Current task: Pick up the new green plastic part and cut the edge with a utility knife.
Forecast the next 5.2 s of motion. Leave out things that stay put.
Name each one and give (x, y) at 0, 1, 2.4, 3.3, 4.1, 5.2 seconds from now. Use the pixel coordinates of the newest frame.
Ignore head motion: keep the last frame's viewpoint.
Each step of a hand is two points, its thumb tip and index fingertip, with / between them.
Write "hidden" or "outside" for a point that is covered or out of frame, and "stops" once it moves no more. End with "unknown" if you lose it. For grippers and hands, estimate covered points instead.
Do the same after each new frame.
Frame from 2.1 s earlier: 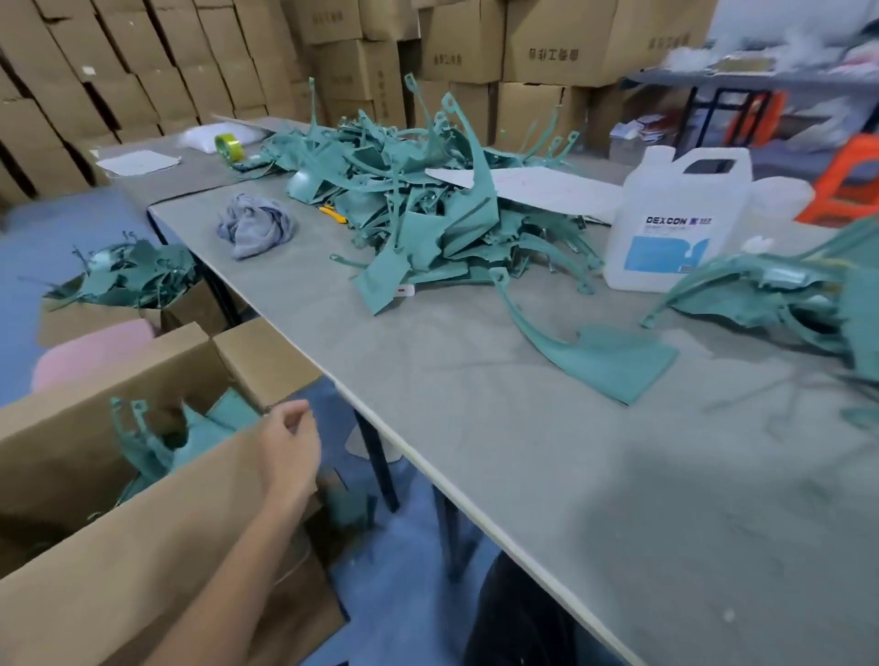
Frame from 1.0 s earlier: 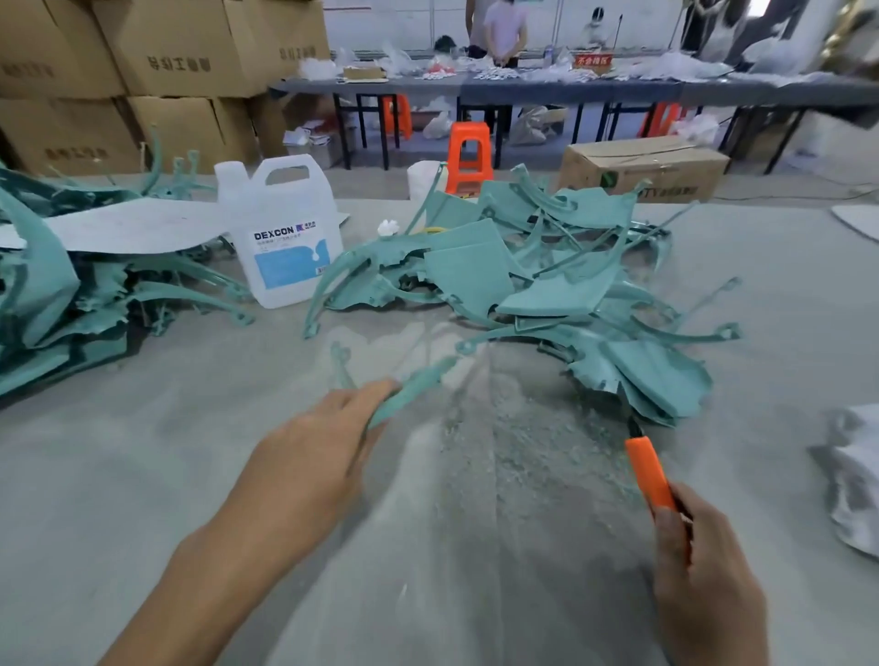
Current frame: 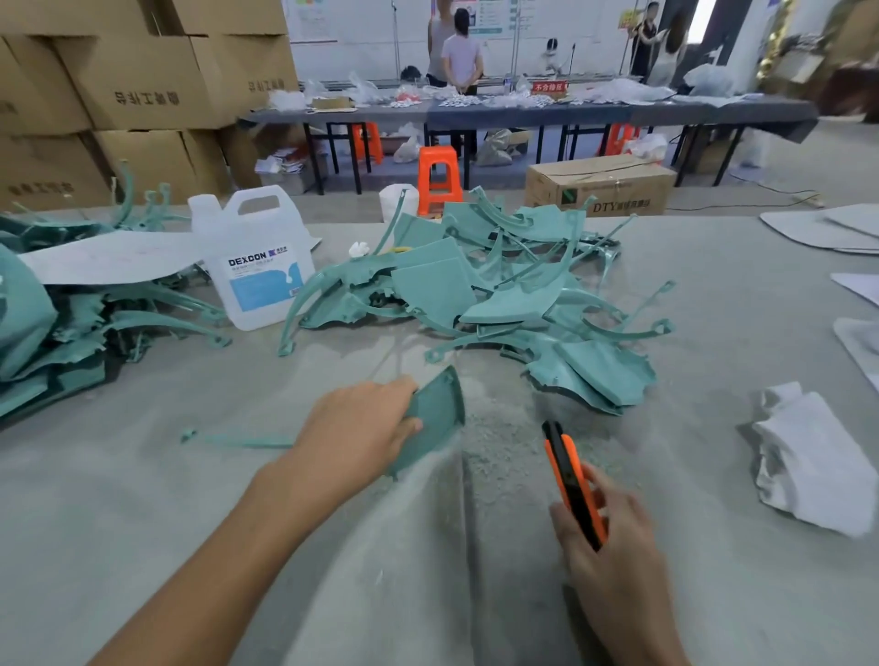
green plastic part: (433, 416) (423, 409) (425, 414) (413, 480) (388, 410) (395, 424)
orange utility knife: (573, 481) (470, 460) (456, 420) (510, 455) (474, 471) (481, 467)
left hand: (420, 413)/(401, 400) (406, 424)/(409, 378) (398, 424)/(403, 399) (411, 543)/(409, 443) (377, 420)/(381, 400) (383, 443)/(380, 411)
right hand: (553, 510)/(578, 461) (473, 476)/(454, 465) (466, 428)/(459, 388) (512, 484)/(522, 445) (479, 493)/(474, 474) (485, 479)/(479, 481)

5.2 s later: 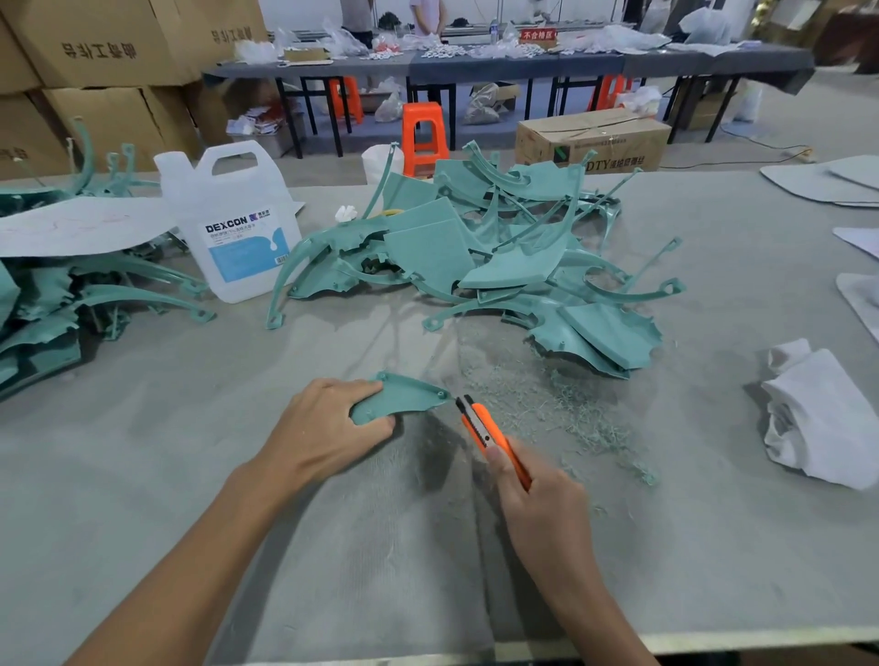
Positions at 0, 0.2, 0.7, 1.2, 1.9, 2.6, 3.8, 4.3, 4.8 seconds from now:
green plastic part: (398, 397) (395, 394) (406, 412) (402, 384) (395, 382) (363, 384) (395, 364) (416, 423) (362, 515)
orange utility knife: (490, 437) (482, 433) (493, 425) (467, 434) (461, 425) (484, 415) (499, 409) (524, 406) (522, 407)
left hand: (387, 416)/(381, 383) (384, 412)/(377, 380) (403, 466)/(386, 386) (407, 405)/(398, 396) (396, 402)/(392, 402) (352, 428)/(354, 401) (352, 423)/(376, 400) (314, 429)/(365, 402) (334, 436)/(351, 439)
right hand: (495, 449)/(488, 451) (494, 453)/(485, 447) (504, 448)/(492, 449) (483, 457)/(474, 446) (477, 453)/(476, 437) (493, 443)/(490, 430) (498, 441)/(500, 461) (526, 433)/(514, 457) (520, 435)/(516, 469)

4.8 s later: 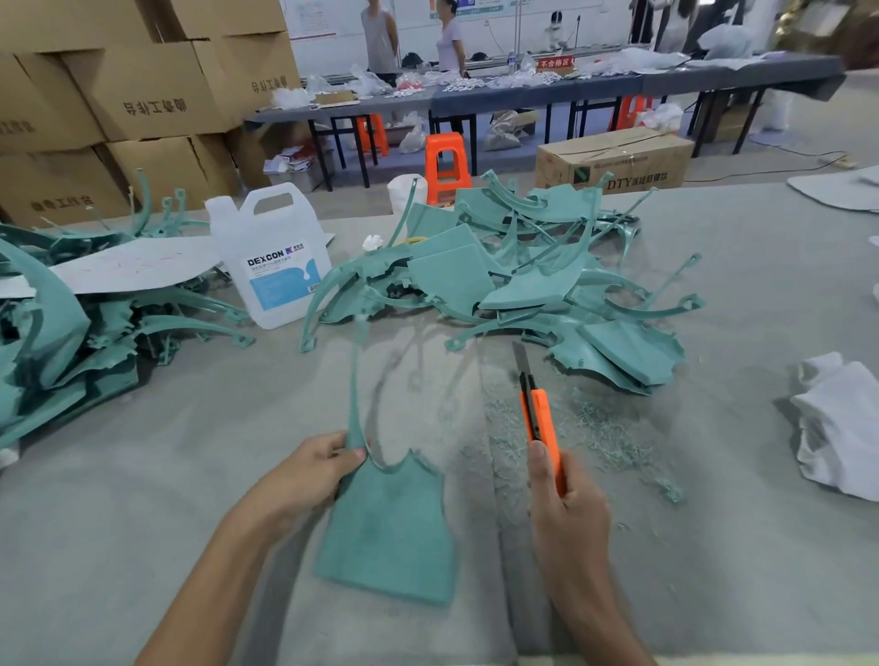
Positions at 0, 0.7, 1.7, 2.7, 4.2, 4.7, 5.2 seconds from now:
green plastic part: (389, 529) (419, 455) (414, 446) (414, 444) (435, 468) (436, 466) (446, 487)
orange utility knife: (540, 423) (508, 449) (508, 471) stops
left hand: (362, 451)/(378, 454) (434, 496)/(417, 420) (434, 487)/(408, 415) (429, 495)/(409, 462) (467, 506)/(408, 436) (467, 503)/(404, 434) (491, 531)/(424, 464)
right hand: (539, 450)/(536, 483) (516, 479)/(524, 464) (513, 489)/(535, 500) (513, 494)/(526, 493) (508, 493)/(537, 504) (513, 484)/(539, 498) (518, 489)/(537, 493)

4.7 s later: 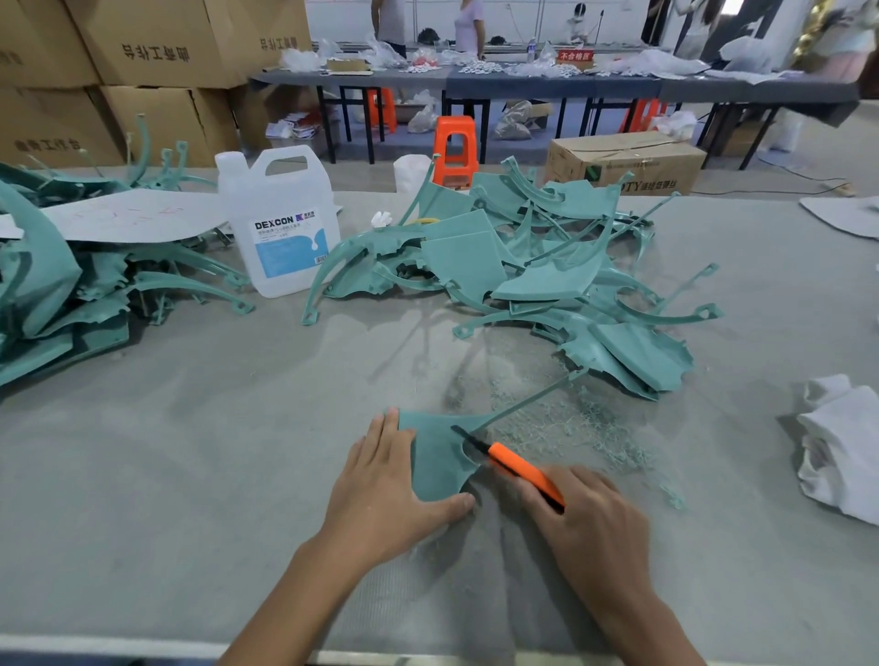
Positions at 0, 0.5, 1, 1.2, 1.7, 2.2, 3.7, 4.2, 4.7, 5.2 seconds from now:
green plastic part: (439, 453) (448, 475) (459, 475) (457, 476) (461, 477) (463, 478) (281, 489) (354, 332) (359, 326) (351, 325)
orange utility knife: (514, 464) (515, 462) (525, 459) (598, 400) (602, 409) (567, 431) (566, 441) (515, 447) (514, 448) (522, 446)
left hand: (470, 493)/(407, 418) (494, 523)/(426, 450) (494, 522)/(442, 461) (496, 523)/(442, 461) (499, 519)/(443, 461) (499, 519)/(445, 461) (422, 396)/(423, 396) (435, 402)/(431, 425) (437, 401)/(437, 424) (435, 401)/(436, 419)
right hand: (517, 478)/(541, 494) (524, 483)/(541, 488) (531, 485)/(548, 480) (592, 418)/(606, 418) (602, 432)/(614, 425) (562, 451)/(576, 452) (572, 466)/(567, 465) (512, 466)/(516, 440) (518, 462)/(518, 449) (527, 455)/(527, 479)

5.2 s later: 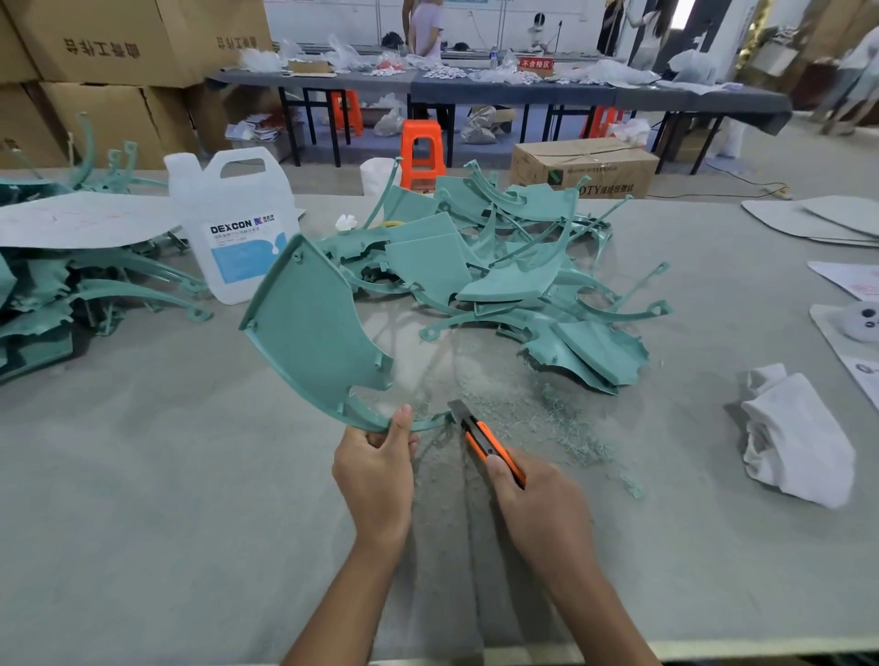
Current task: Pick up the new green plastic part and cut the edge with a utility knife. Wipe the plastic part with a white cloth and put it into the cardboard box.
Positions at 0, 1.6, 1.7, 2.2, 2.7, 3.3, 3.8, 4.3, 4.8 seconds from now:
green plastic part: (313, 330) (316, 408) (312, 411) (287, 399) (285, 384) (384, 432) (453, 394) (384, 404) (373, 471)
orange utility knife: (489, 445) (522, 463) (529, 467) (520, 499) stops
white cloth: (797, 434) (797, 434) (797, 434) (774, 413) (706, 327) (392, 356) (518, 397) (540, 401) (438, 352)
left hand: (401, 404)/(403, 422) (307, 428)/(270, 389) (301, 431)/(265, 393) (243, 409)/(255, 396) (249, 436)/(264, 391) (383, 414)/(379, 370) (389, 439)/(402, 417) (369, 423)/(388, 383) (370, 421)/(465, 372)
right hand: (494, 453)/(494, 477) (537, 466)/(545, 444) (569, 453)/(580, 434) (727, 432)/(757, 454) (699, 326)/(692, 305) (408, 399)/(385, 359) (514, 353)/(499, 330) (581, 353)/(565, 402) (415, 405)/(393, 345)

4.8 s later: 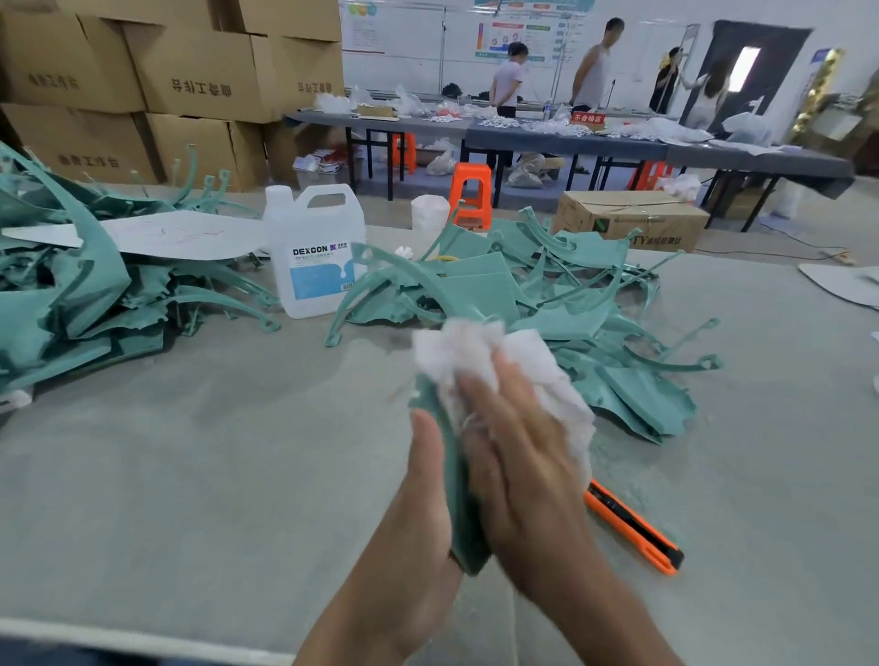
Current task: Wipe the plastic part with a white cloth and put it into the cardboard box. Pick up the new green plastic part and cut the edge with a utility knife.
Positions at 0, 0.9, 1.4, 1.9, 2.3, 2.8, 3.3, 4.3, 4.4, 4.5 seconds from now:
orange utility knife: (629, 523) (629, 523) (613, 507) (605, 499) (601, 495) (604, 490) (605, 497) (621, 499) stops
white cloth: (508, 378) hidden hidden hidden (820, 503) stops
green plastic part: (604, 393) (604, 393) (604, 393) (604, 393) (604, 393) (607, 378) (606, 392) (313, 417) (306, 412) (301, 407)

